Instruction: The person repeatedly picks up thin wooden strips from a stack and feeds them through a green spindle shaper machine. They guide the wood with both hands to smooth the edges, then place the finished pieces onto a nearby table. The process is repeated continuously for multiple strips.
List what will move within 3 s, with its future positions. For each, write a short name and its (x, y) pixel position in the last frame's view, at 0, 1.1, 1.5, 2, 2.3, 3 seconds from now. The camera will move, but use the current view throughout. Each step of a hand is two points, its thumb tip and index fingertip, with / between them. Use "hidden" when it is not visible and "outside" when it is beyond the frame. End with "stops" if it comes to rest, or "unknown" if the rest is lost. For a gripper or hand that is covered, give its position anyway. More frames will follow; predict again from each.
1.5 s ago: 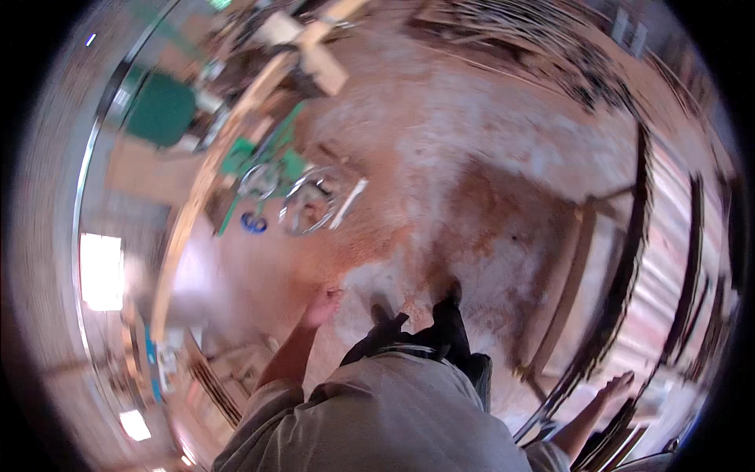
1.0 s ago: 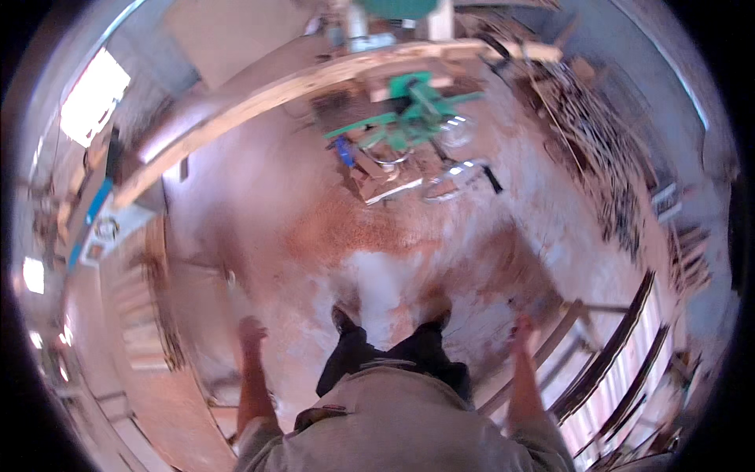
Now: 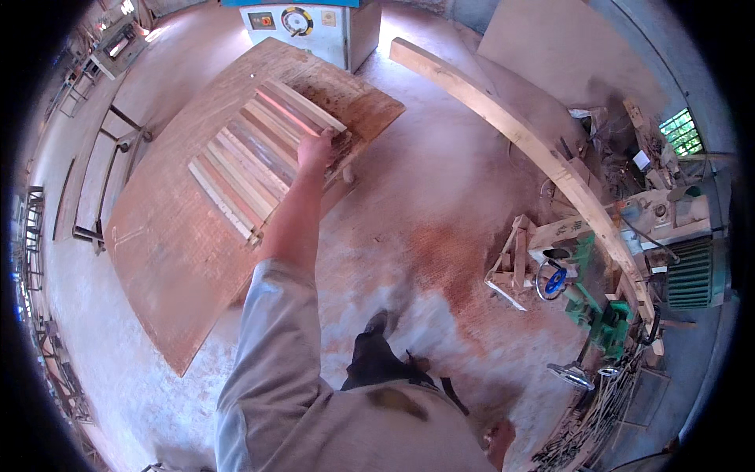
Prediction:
reddish wooden strip: (289, 113) (494, 252) (562, 336) (582, 243) (582, 230) (610, 260)
left hand: (329, 132)/(324, 145) (464, 326)/(472, 323) (518, 255)/(519, 252) (558, 210)/(557, 207) (552, 193)/(553, 195) (590, 234)/(583, 233)
right hand: (507, 417)/(500, 422) (485, 326)/(491, 319) (555, 374)/(552, 369) (613, 385)/(611, 382) (598, 398)/(595, 394) (595, 399)/(590, 396)

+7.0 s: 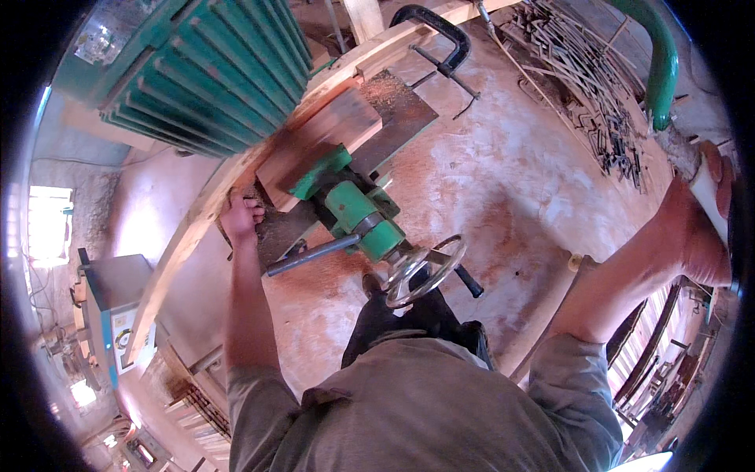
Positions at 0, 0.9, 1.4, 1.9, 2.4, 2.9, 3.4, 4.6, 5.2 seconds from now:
reddish wooden strip: (301, 122) (289, 130) (290, 129) (300, 123) (300, 129) (256, 180) (231, 223) (576, 431) (579, 422)
metal clamp lever: (313, 254) (313, 254) (313, 254) (313, 254) (388, 204) (438, 177) hidden hidden hidden
left hand: (236, 191)/(242, 191) (236, 191)/(243, 192) (238, 187)/(250, 190) (247, 180)/(255, 180) (244, 186)/(252, 185) (207, 230)/(212, 227) (170, 315)/(170, 308) (524, 317)/(513, 299) (531, 356)/(526, 343)

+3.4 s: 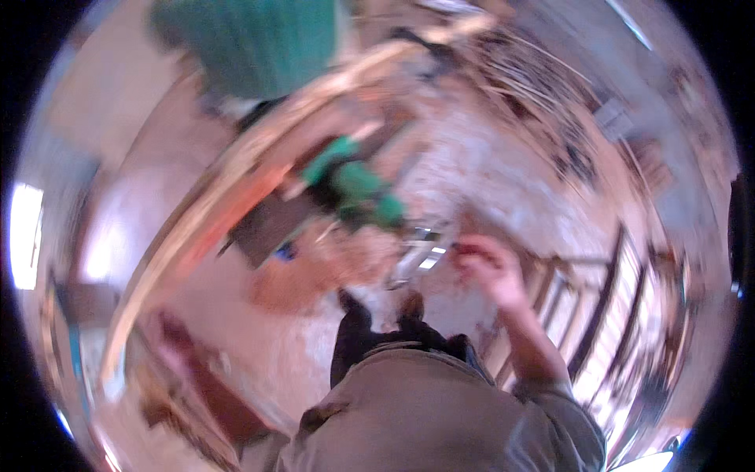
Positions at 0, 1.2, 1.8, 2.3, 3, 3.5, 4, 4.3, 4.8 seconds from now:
reddish wooden strip: (224, 218) (582, 407) (582, 399) hidden hidden hidden hidden hidden hidden
left hand: (158, 309)/(157, 303) (513, 295)/(500, 282) (526, 333)/(518, 323) (530, 389)/(522, 380) (538, 406)/(527, 395) (542, 441)/(560, 420) (368, 396)/(365, 382) (292, 413)/(290, 418) (352, 433)/(346, 426)
right hand: (467, 260)/(460, 242) (565, 399)/(560, 402) (559, 385)/(555, 383) (494, 383)/(489, 378) (513, 418)/(522, 405) (530, 413)/(519, 410) (487, 426)/(481, 417) (456, 422)/(454, 418) (449, 407)/(443, 393)

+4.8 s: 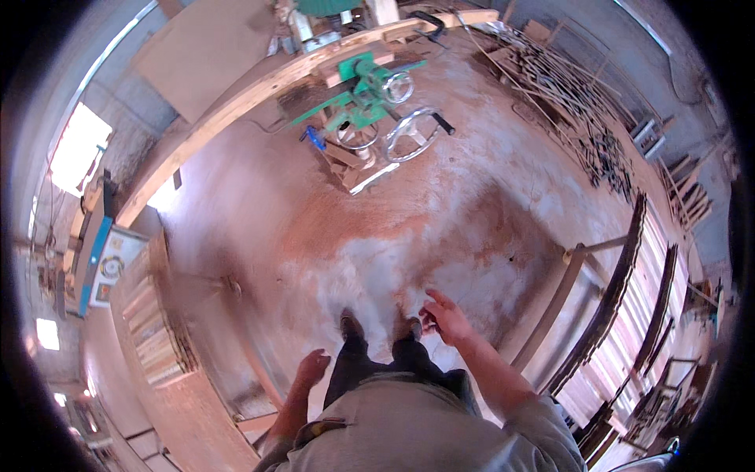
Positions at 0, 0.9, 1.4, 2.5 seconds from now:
pale brown wooden strip: hidden (133, 296) (133, 293) (220, 198)
left hand: (325, 359)/(323, 352) (162, 328)/(164, 333) (146, 286)/(156, 294) (196, 228)/(200, 222)
right hand: (427, 301)/(426, 292) (303, 287)/(307, 280) (331, 279)/(337, 281) (275, 213)/(279, 210)

